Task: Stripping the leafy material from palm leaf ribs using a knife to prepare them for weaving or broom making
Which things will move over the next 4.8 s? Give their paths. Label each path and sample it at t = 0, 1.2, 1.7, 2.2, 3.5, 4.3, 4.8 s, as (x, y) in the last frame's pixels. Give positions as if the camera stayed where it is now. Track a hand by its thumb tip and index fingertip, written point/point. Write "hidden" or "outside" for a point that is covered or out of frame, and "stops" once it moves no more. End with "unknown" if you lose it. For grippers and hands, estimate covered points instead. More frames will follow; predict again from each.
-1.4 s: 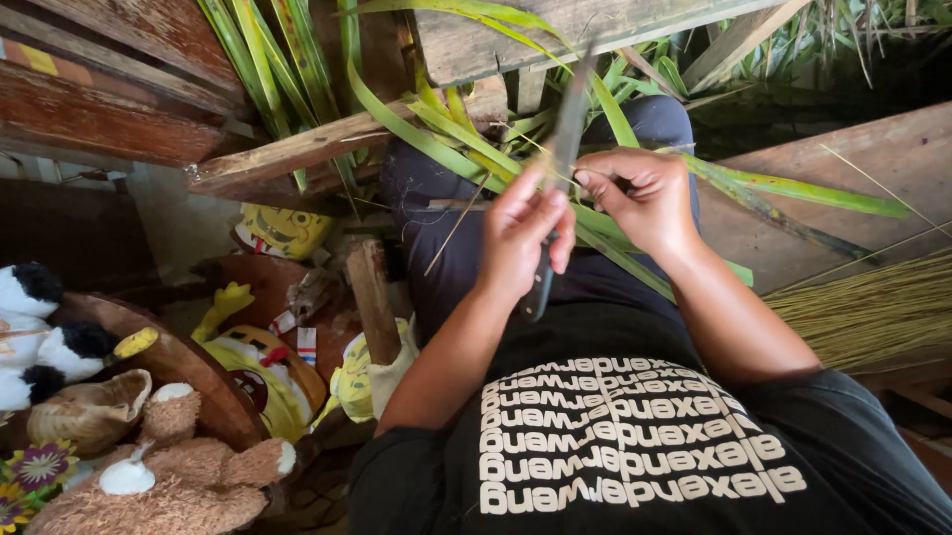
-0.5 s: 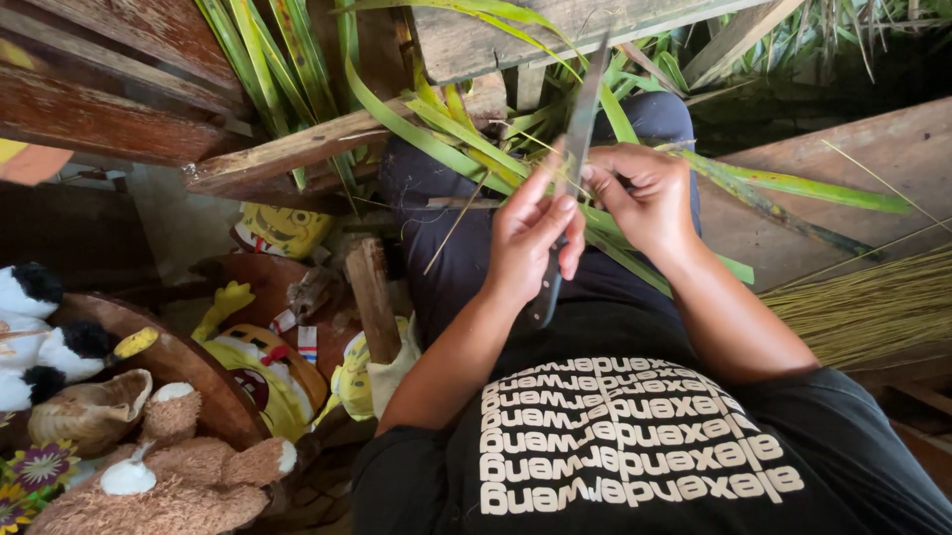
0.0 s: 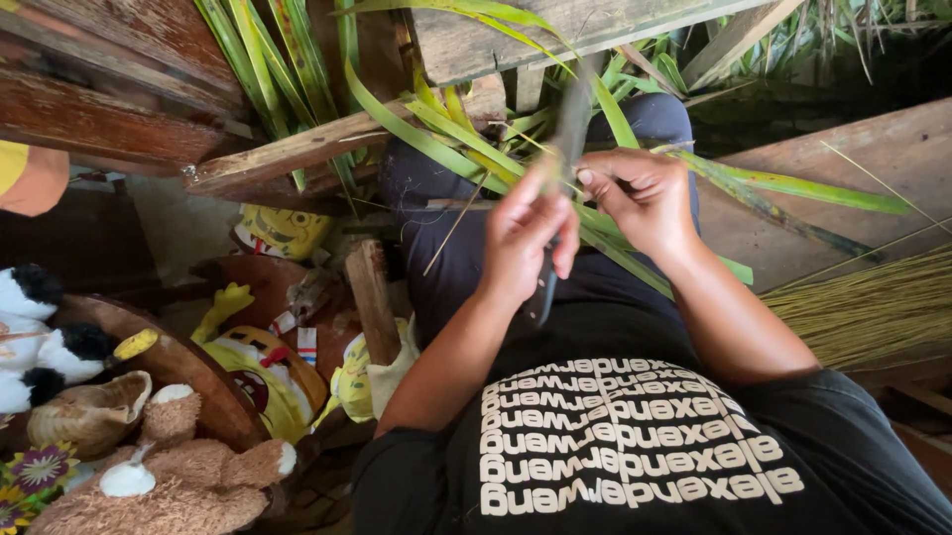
black-handled knife: (561, 178) (562, 181) (520, 158) (491, 136) (547, 168) (499, 153) (505, 150)
palm leaf rib: (607, 181) (607, 181) (607, 168) (596, 169) (603, 165) (606, 165) (577, 163)
left hand: (564, 199)/(557, 144) (566, 206)/(550, 140) (523, 178)/(492, 119) (495, 162)/(469, 110) (547, 189)/(527, 127) (499, 166)/(482, 121) (509, 173)/(489, 122)

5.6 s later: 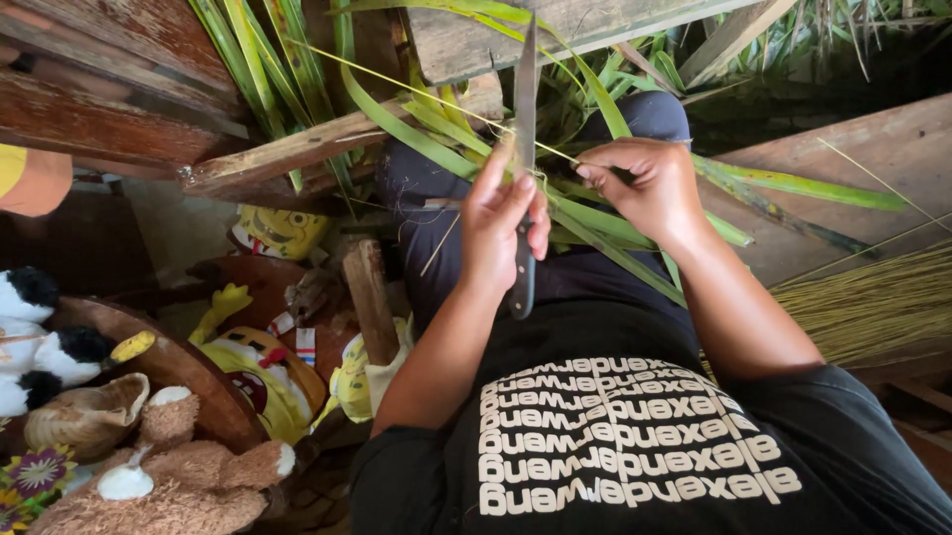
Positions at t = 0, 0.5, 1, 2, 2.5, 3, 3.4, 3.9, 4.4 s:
black-handled knife: (525, 160) (526, 166) (505, 154) (548, 180) (453, 160) (551, 160) (517, 146) (502, 146) (568, 179)
palm leaf rib: (543, 147) (543, 148) (520, 142) (509, 133) (624, 125) (676, 128) (614, 140) (570, 160) (584, 155)
left hand: (528, 180)/(514, 130) (530, 182)/(512, 135) (509, 176)/(492, 127) (551, 197)/(535, 147) (473, 185)/(430, 143) (553, 189)/(544, 143) (521, 172)/(514, 139) (501, 166)/(498, 139) (563, 205)/(552, 136)
right hand: (588, 170)/(581, 174) (586, 171)/(580, 173) (585, 179)/(582, 176) (577, 171)/(568, 162) (631, 129)/(621, 126) (611, 132)/(613, 136) (594, 166)/(588, 153) (575, 169)/(573, 164) (581, 159)/(575, 177)

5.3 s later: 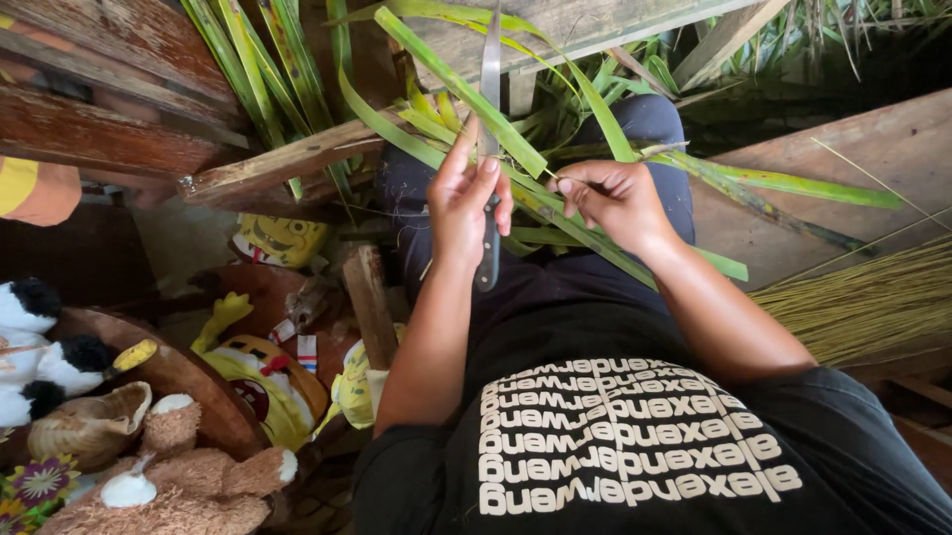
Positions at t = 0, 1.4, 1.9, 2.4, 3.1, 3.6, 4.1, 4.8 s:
black-handled knife: (489, 141) (507, 143) (496, 149) (497, 151) (558, 177) (515, 151) (502, 148) (536, 167)
palm leaf rib: (562, 181) (580, 179) (586, 184) (601, 178) (601, 171) (603, 190) (606, 190) (635, 197)
left hand: (494, 162)/(476, 115) (511, 168)/(491, 118) (501, 165)/(481, 118) (494, 169)/(491, 123) (558, 197)/(544, 140) (518, 167)/(502, 121) (505, 159)/(485, 119) (540, 178)/(508, 113)
right hand: (566, 186)/(556, 180) (567, 179)/(558, 178) (570, 180)/(561, 177) (576, 173)/(570, 169) (573, 160)/(569, 166) (570, 173)/(565, 175) (573, 177)/(568, 178) (596, 153)/(586, 153)

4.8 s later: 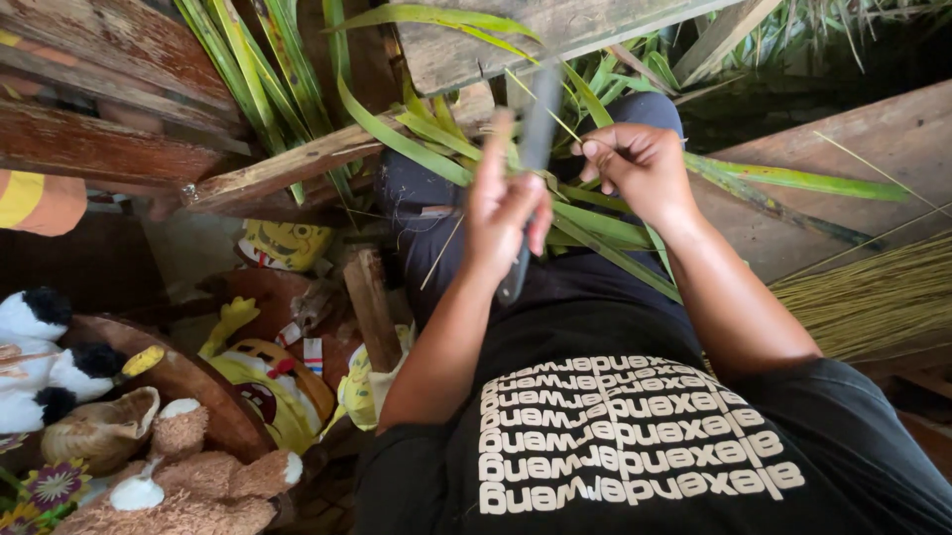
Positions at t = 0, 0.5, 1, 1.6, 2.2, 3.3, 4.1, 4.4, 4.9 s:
black-handled knife: (531, 166) (572, 178) (562, 180) (531, 170) (561, 180) (515, 167) (474, 154) (546, 170) (560, 179)
palm leaf rib: (632, 193) (621, 187) (627, 194) (636, 200) (610, 185) (603, 183) (591, 174) (575, 164) (556, 151)
left hand: (535, 177)/(501, 113) (573, 203)/(561, 140) (564, 198)/(555, 141) (533, 177)/(523, 137) (562, 200)/(545, 138) (517, 180)/(500, 128) (480, 167)/(453, 123) (546, 195)/(532, 135) (556, 199)/(549, 146)
right hand: (591, 150)/(582, 151) (582, 163)/(580, 166) (580, 170)/(575, 170) (579, 174)/(575, 173) (580, 163)/(574, 165) (581, 177)/(570, 169) (588, 174)/(582, 176) (589, 171)/(580, 168) (587, 171)/(582, 175)

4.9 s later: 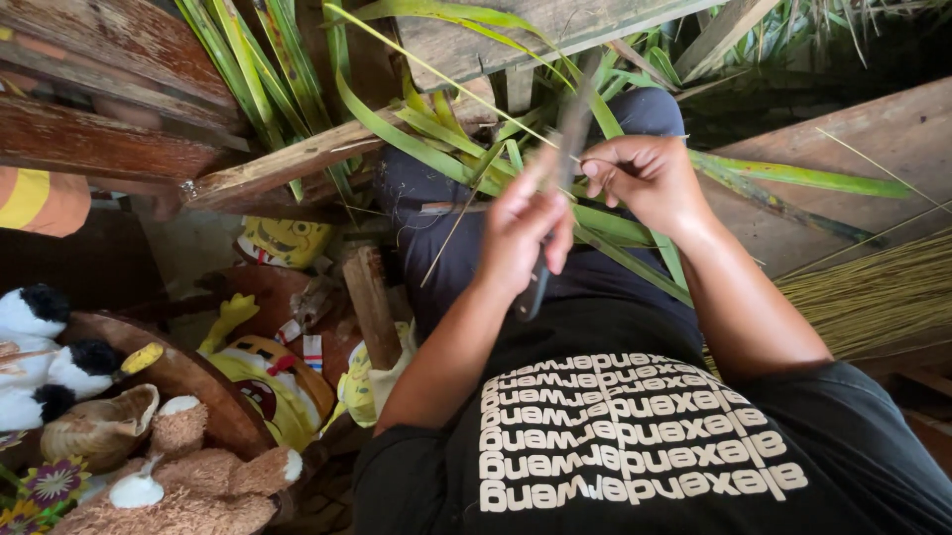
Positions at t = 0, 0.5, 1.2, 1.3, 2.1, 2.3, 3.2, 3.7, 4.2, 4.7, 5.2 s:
black-handled knife: (562, 175) (499, 150) (504, 152) (498, 146) (552, 173) (559, 173) (575, 180) (556, 172) (509, 159) (502, 164) (522, 157)
palm leaf rib: (558, 147) (563, 159) (561, 159) (561, 159) (600, 176) (607, 179) (628, 181) (652, 190) (660, 201) (659, 215) (721, 229)
left hand: (558, 196)/(551, 142) (500, 162)/(484, 116) (508, 169)/(495, 123) (504, 164)/(490, 117) (555, 192)/(538, 139) (564, 197)/(549, 145) (577, 202)/(567, 146) (557, 185)/(556, 155) (513, 168)/(508, 144) (509, 174)/(488, 129) (527, 180)/(512, 138)
right hand: (589, 167)/(584, 172) (590, 173)/(584, 175) (593, 176)/(582, 178) (591, 176)/(580, 178) (575, 160)/(565, 158) (574, 160)/(566, 161) (592, 164)/(583, 171) (598, 167)/(595, 175) (601, 173)/(592, 180) (591, 174)/(584, 177) (615, 192)/(604, 195)

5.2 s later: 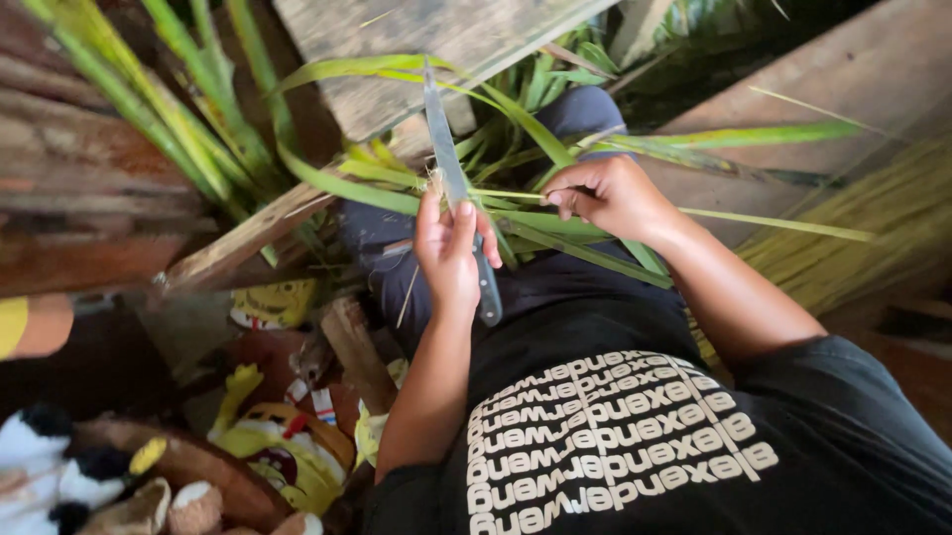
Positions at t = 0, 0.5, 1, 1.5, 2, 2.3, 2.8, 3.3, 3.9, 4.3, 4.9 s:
black-handled knife: (455, 186) (544, 204) (583, 215) (593, 216) (632, 233) (662, 225) (682, 228) (675, 228) (620, 181) (467, 142) (402, 139)
palm leaf rib: (662, 208) (733, 198) (780, 200) (793, 202) (815, 201) (863, 202) hidden hidden hidden hidden hidden
left hand: (465, 206)/(442, 170) (562, 233)/(555, 227) (601, 237)/(593, 239) (611, 239)/(602, 245) (643, 256)/(634, 253) (677, 245)/(668, 239) (683, 252)/(680, 241) (684, 240)/(658, 251) (580, 228)/(567, 224) (474, 185)/(469, 189) (415, 173)/(408, 171)
right hand: (554, 195)/(545, 201) (618, 222)/(609, 222) (622, 236)/(621, 230) (623, 241)/(623, 237) (661, 255)/(658, 254) (697, 248)/(698, 245) (717, 258)/(721, 262) (695, 215)/(687, 217) (655, 155)/(648, 162) (509, 172)/(500, 151) (427, 183)/(408, 160)

